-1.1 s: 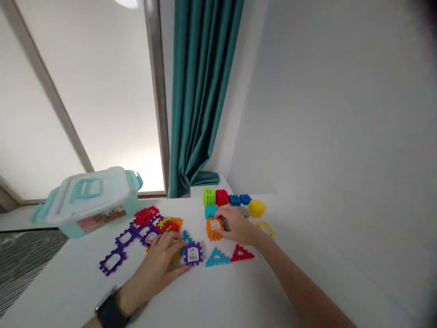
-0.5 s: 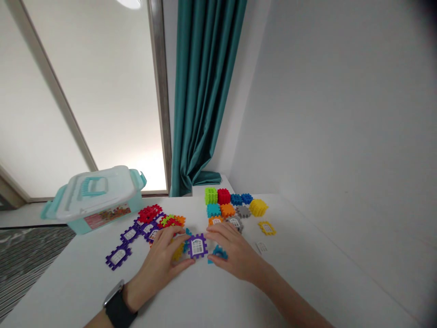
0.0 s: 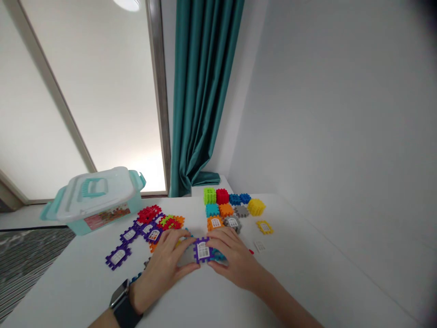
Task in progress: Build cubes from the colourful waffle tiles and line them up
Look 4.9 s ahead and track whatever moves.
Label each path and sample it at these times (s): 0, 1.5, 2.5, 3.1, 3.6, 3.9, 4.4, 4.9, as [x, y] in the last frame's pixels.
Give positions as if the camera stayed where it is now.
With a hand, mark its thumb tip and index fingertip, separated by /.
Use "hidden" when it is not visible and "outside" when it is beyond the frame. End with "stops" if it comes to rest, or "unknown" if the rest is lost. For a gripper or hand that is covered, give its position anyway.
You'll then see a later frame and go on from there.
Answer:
purple square tile with white window: [203, 250] [248, 228] stops
solid grey square waffle tile: hidden [155, 260] [155, 260] [155, 260] [154, 263] [156, 264] [164, 259] [167, 260]
left hand: [197, 264]/[197, 241] [197, 263]/[205, 251] [182, 254]/[188, 252] [150, 249]/[157, 248] [152, 279]/[148, 260] [156, 274]/[154, 257] [160, 272]/[164, 251] [162, 273]/[168, 248]
right hand: [211, 260]/[205, 248] [259, 242]/[249, 235] [237, 251]/[225, 236] [175, 258]/[166, 259] [179, 265]/[166, 267] [179, 264]/[167, 268] [182, 265]/[171, 256] [180, 269]/[171, 258]

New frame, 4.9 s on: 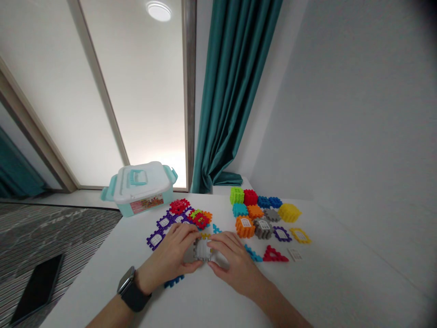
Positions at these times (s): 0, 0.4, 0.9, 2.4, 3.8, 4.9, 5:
solid grey square waffle tile: [203, 250] [206, 244] stops
left hand: [197, 261]/[203, 240] [198, 256]/[201, 234] [199, 256]/[202, 234] [201, 255]/[203, 236] [194, 239]/[194, 243] [200, 255]/[202, 240] [200, 251]/[201, 242]
right hand: [213, 261]/[207, 249] [216, 256]/[211, 245] stops

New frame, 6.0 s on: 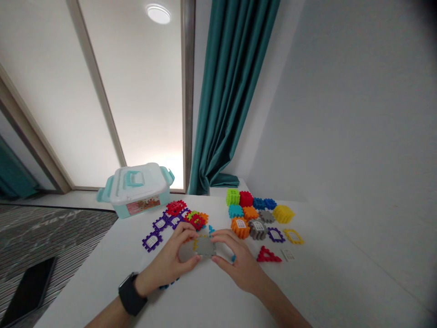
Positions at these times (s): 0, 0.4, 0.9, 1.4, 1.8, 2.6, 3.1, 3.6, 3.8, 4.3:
solid grey square waffle tile: [205, 246] [220, 247] [275, 222] [272, 214] [268, 213] stops
left hand: [197, 256]/[200, 242] [209, 258]/[213, 239] [232, 242]/[238, 232] [226, 242]/[234, 238] [226, 243]/[232, 242] [226, 243]/[233, 244] stops
right hand: [213, 256]/[210, 245] [224, 260]/[220, 244] [282, 237]/[280, 229] [277, 221]/[271, 210] [274, 221]/[266, 207] [275, 223]/[266, 219] [270, 223]/[265, 217] [272, 223]/[265, 215] stops

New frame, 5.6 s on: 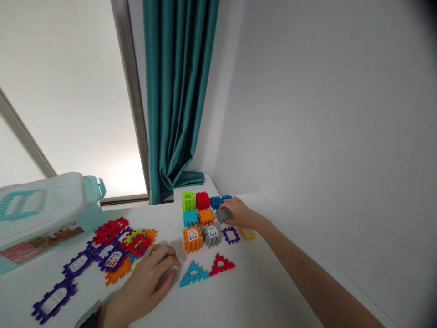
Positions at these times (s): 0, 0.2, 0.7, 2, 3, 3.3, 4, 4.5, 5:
solid yellow square waffle tile: hidden hidden hidden [133, 284] [132, 286] [137, 278] [135, 280] [141, 279] [135, 282]
left hand: [172, 270]/[180, 270] [172, 270]/[180, 270] [170, 266]/[178, 267] [130, 300]/[134, 277] [123, 301]/[128, 275] [117, 295]/[122, 270] [115, 299]/[122, 280] [121, 300]/[128, 270] [123, 297]/[127, 272]
right hand: [227, 223]/[219, 212] [228, 223]/[220, 212] [234, 237]/[222, 227] [148, 309]/[130, 303] [154, 294]/[136, 287] [156, 287]/[142, 281] [156, 284]/[143, 288] [154, 274]/[155, 278] [153, 277]/[152, 272]

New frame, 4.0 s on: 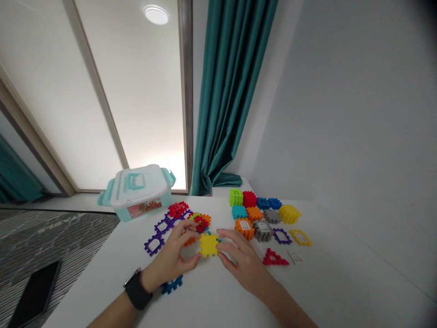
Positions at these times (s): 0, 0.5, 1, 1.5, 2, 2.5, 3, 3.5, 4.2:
left hand: [196, 253]/[201, 241] [199, 255]/[204, 235] [201, 254]/[204, 236] [202, 255]/[203, 237] [201, 256]/[205, 236] [198, 246]/[200, 244] [196, 243]/[198, 245] [198, 247]/[201, 247] [204, 264]/[207, 241]
right hand: [224, 252]/[216, 251] [221, 244]/[222, 248] [222, 246]/[220, 242] [221, 253]/[212, 248] [219, 257]/[214, 249] [219, 256]/[214, 246] [220, 259]/[213, 245] [222, 265]/[212, 250] [219, 262]/[213, 251]

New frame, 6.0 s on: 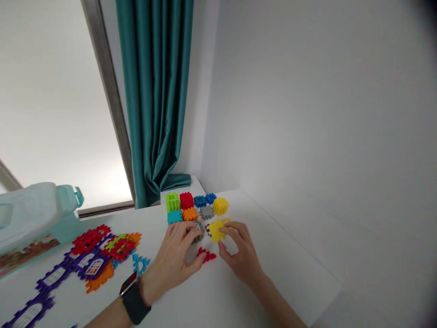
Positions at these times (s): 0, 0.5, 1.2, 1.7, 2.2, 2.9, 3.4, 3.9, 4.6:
solid yellow square waffle tile: [218, 230] [222, 204] [220, 204] stops
dark blue four-pane window tile: outside outside outside outside outside outside outside outside [76, 319]
left hand: [200, 251]/[203, 237] [195, 251]/[203, 248] [197, 256]/[207, 255] [196, 256]/[207, 253] [195, 251]/[202, 249] [159, 249]/[165, 245] [101, 276]/[109, 269] outside/[80, 291] [108, 296]/[118, 264]
right hand: [223, 242]/[219, 233] [230, 209]/[229, 205] [226, 207]/[224, 204] [226, 207]/[224, 203] [226, 210]/[223, 206] [188, 234]/[180, 232] [144, 260]/[132, 263] [129, 293]/[114, 303] [131, 303]/[111, 313]

